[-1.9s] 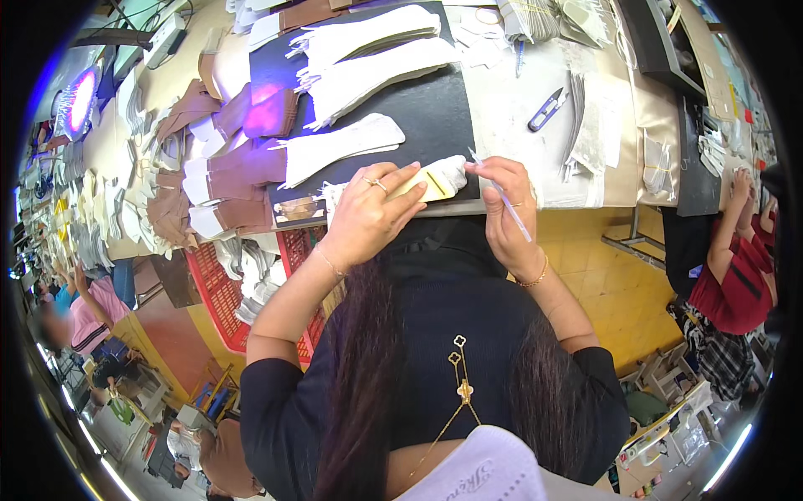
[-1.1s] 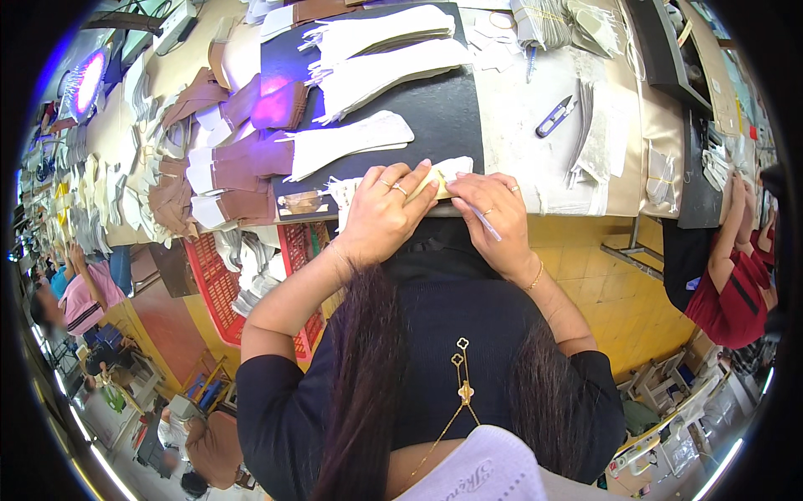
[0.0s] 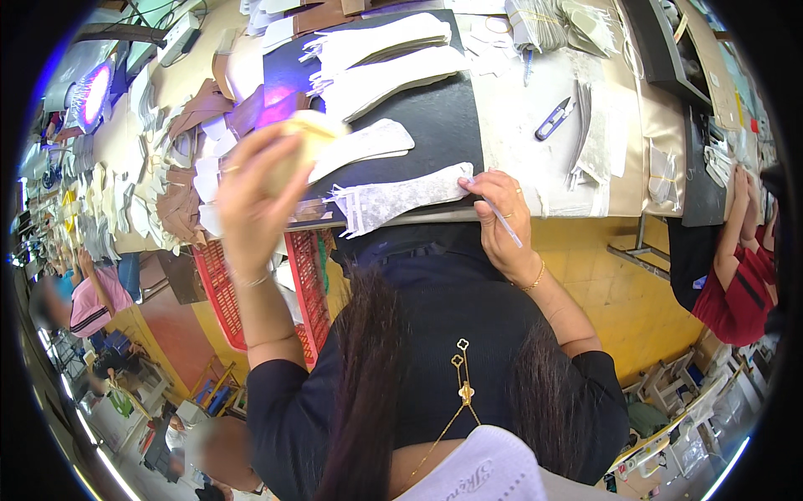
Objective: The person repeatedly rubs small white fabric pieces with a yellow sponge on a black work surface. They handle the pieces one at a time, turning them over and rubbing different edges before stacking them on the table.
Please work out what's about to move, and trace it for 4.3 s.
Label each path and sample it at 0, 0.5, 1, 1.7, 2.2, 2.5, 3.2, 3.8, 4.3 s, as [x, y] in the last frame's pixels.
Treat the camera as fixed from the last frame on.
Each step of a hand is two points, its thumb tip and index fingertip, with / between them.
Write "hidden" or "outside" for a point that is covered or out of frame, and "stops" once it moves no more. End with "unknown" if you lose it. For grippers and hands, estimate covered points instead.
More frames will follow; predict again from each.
yellow slotted template: [296, 148] [432, 184] [433, 186] [427, 185] [271, 159] [303, 145] [196, 175] [381, 142] [427, 187]
thin translucent pen: [494, 212] [514, 195] [501, 212] [516, 214] [477, 222] [468, 219] [434, 175] [480, 173] [523, 203]
white fabric piece: [291, 143] [352, 149] [352, 149] [352, 149] [352, 149] [352, 149] [352, 149] hidden hidden
white fabric piece: [401, 197] [401, 197] [401, 197] [409, 186] [275, 149] [306, 138] [198, 166] [352, 148] [351, 148]
white fabric piece: hidden hidden hidden hidden [388, 177] [399, 176] [391, 181] [407, 192] [407, 192]
left hand: [304, 166]/[292, 138] [430, 204]/[433, 183] [436, 207]/[440, 186] [432, 195]/[433, 170] [286, 169]/[269, 136] [312, 154]/[303, 124] [210, 175]/[190, 153] [384, 159]/[381, 137] [425, 207]/[430, 186]
right hand: [474, 199]/[470, 182] [501, 187]/[485, 174] [472, 199]/[470, 189] [491, 203]/[490, 192] [451, 214]/[452, 196] [444, 207]/[442, 187] [405, 205]/[416, 187] [444, 188]/[457, 166] [499, 181]/[491, 165]

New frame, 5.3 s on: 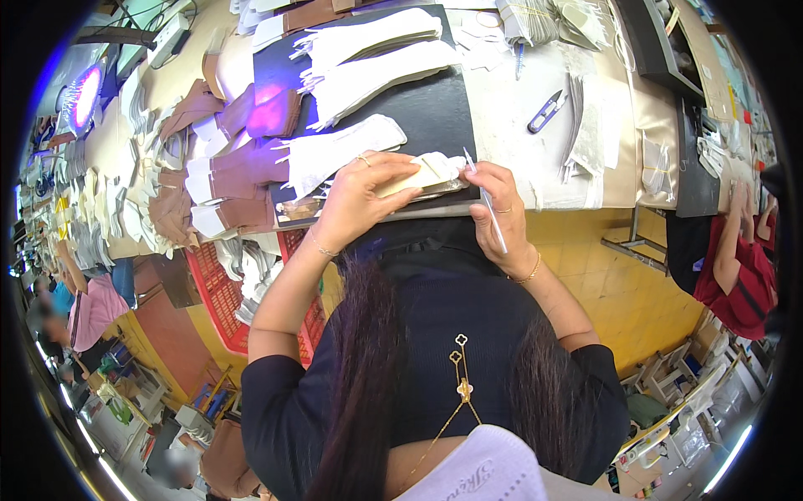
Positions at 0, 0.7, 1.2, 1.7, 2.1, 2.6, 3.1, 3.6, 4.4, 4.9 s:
yellow slotted template: [412, 177] [267, 174] [379, 139] [422, 180] [420, 180] [413, 179] [219, 169] [400, 146] [424, 178] [423, 176]
thin translucent pen: [486, 200] [470, 205] [488, 206] [503, 207] [477, 209] [501, 197] [466, 205] [501, 207] [480, 211] [495, 202]
white fabric piece: [399, 180] [268, 167] [349, 144] [346, 146] [346, 146] [346, 146] [346, 146] hidden hidden hidden
white fabric piece: hidden [400, 187] [400, 187] [400, 187] [400, 187] [400, 180] [223, 161] [359, 144] [344, 146] [344, 146]
left hand: [412, 193]/[414, 168] [283, 186]/[260, 152] [384, 160]/[382, 140] [426, 198]/[427, 179] [428, 199]/[429, 177] [422, 190]/[421, 166] [229, 175]/[207, 148] [400, 169]/[398, 151] [428, 196]/[430, 176] [425, 191]/[428, 168]
right hand: [468, 204]/[469, 170] [447, 215]/[451, 180] [465, 218]/[473, 185] [477, 201]/[486, 172] [453, 186]/[449, 185] [476, 195]/[477, 173] [442, 209]/[445, 182] [473, 202]/[477, 176] [452, 191]/[454, 187] [471, 198]/[473, 181]

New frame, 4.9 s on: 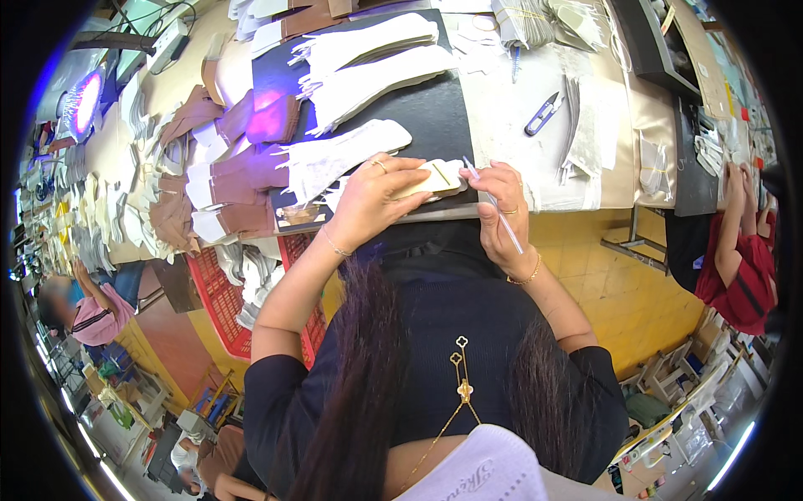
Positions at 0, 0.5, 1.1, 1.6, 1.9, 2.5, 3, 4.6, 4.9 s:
yellow slotted template: [422, 180] [415, 175] [414, 181] [275, 180] [366, 137] [430, 177] [425, 177] [316, 156] [427, 181]
thin translucent pen: [493, 205] [488, 204] [480, 191] [450, 216] [462, 216] [496, 195] [473, 206] [474, 210] [507, 198]
white fabric piece: [400, 185] [399, 181] [395, 191] [264, 190] [345, 142] [346, 148] [346, 148] hidden hidden
white fabric piece: hidden hidden hidden [402, 185] [402, 185] [402, 185] [402, 185] [317, 162] [335, 149]
left hand: [423, 196]/[426, 173] [421, 192]/[418, 165] [424, 197]/[418, 166] [290, 192]/[270, 166] [368, 155]/[364, 133] [430, 198]/[433, 177] [432, 197]/[435, 178] [334, 172]/[318, 143] [424, 201]/[427, 179]
right hand: [469, 203]/[471, 185] [467, 205]/[470, 178] [467, 207]/[462, 174] [433, 213]/[414, 190] [438, 216]/[429, 186] [479, 190]/[473, 168] [453, 187]/[450, 183] [453, 210]/[446, 184] [493, 194]/[481, 166]

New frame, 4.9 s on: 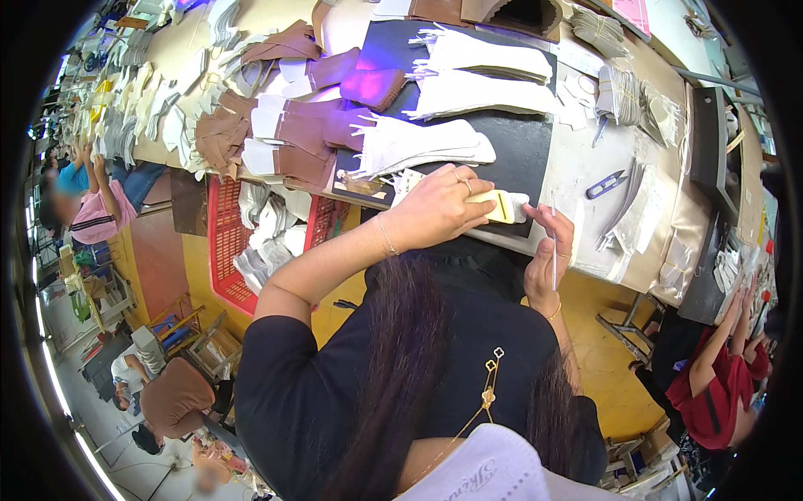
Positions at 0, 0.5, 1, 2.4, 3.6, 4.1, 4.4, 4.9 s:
yellow slotted template: [489, 205] [488, 204] [495, 205] [481, 197] [481, 172] [496, 202] stops
thin translucent pen: [555, 248] [556, 245] [543, 245] [530, 255] [570, 250] [565, 249] [564, 249] [528, 241]
white fabric piece: [460, 199] [460, 199] [460, 199] [464, 195] [417, 138] stops
left hand: [480, 222]/[491, 204] [486, 223]/[495, 205] [494, 224]/[501, 206] [480, 213]/[482, 185] [470, 187]/[479, 170] [483, 219]/[495, 203] stops
right hand: [545, 240]/[543, 211] [550, 240]/[546, 210] [535, 232]/[530, 215] [505, 233]/[510, 209] [559, 228]/[554, 210] [553, 228]/[547, 212] [552, 228]/[545, 213] [517, 220]/[518, 216]

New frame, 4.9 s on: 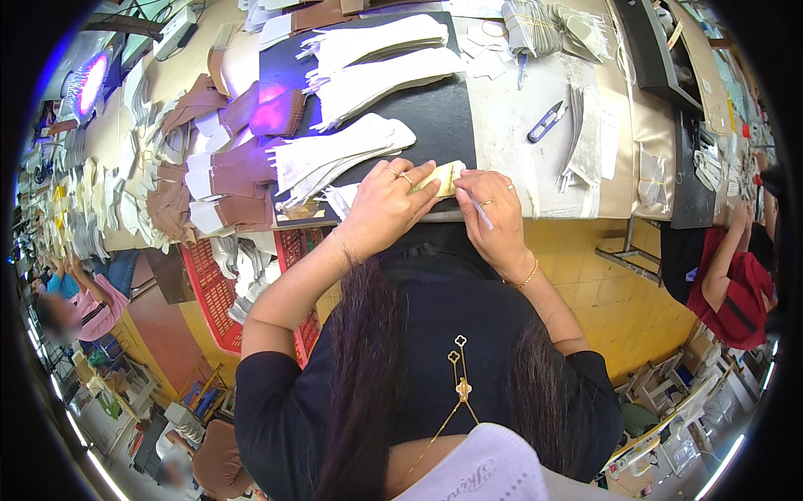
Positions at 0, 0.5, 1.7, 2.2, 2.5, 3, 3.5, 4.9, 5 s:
yellow slotted template: [433, 183] [439, 183] [418, 184] [378, 180] [291, 169] [374, 160] [413, 186] [412, 188] [403, 186]
thin translucent pen: [478, 208] [505, 208] [521, 200] [436, 229] [429, 214] [488, 196] [502, 200] [474, 210] [466, 224]
white fabric piece: [401, 192] [401, 192] [403, 186] [386, 174] [299, 165] [338, 151] stops
left hand: [432, 201]/[434, 183] [435, 202]/[438, 185] [425, 204]/[415, 174] [393, 209]/[362, 163] [323, 192]/[277, 158] [384, 189]/[368, 151] [412, 207]/[412, 184] [411, 204]/[408, 181] [405, 206]/[397, 181]
right hand: [459, 191]/[459, 187] [486, 202]/[481, 182] [510, 186]/[484, 162] [412, 218]/[405, 190] [416, 222]/[400, 197] [467, 194]/[460, 168] [482, 191]/[475, 168] [447, 211]/[447, 189] [438, 218]/[438, 197]

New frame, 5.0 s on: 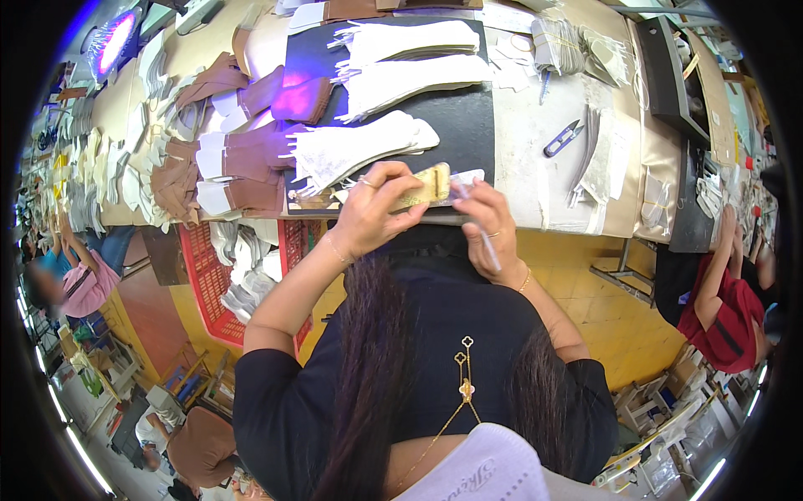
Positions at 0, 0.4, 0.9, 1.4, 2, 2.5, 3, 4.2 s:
yellow slotted template: [422, 187] [357, 149] [429, 190] [428, 192] [431, 188] [376, 173] [392, 191] [412, 184]
thin translucent pen: [481, 229] [459, 225] [509, 210] [480, 223] [487, 224] [478, 222] [469, 221] [501, 208]
white fabric piece: [408, 190] [346, 151] [355, 143] [355, 143] [355, 143] [355, 143] [355, 143] hidden
white fabric piece: hidden [416, 195] [416, 195] [416, 195] [416, 192] [414, 194] [392, 195] [353, 143]
left hand: [421, 206]/[417, 180] [360, 171]/[350, 147] [426, 211]/[431, 194] [428, 212]/[432, 195] [425, 207]/[425, 187] [380, 197]/[365, 164] [406, 214]/[399, 167] [410, 204]/[421, 159]
right hand: [454, 221]/[456, 200] [440, 226]/[441, 204] [490, 206]/[491, 186] [456, 210]/[459, 201] [462, 219]/[464, 200] [457, 217]/[460, 198] [450, 212]/[449, 188] [484, 202]/[483, 181]

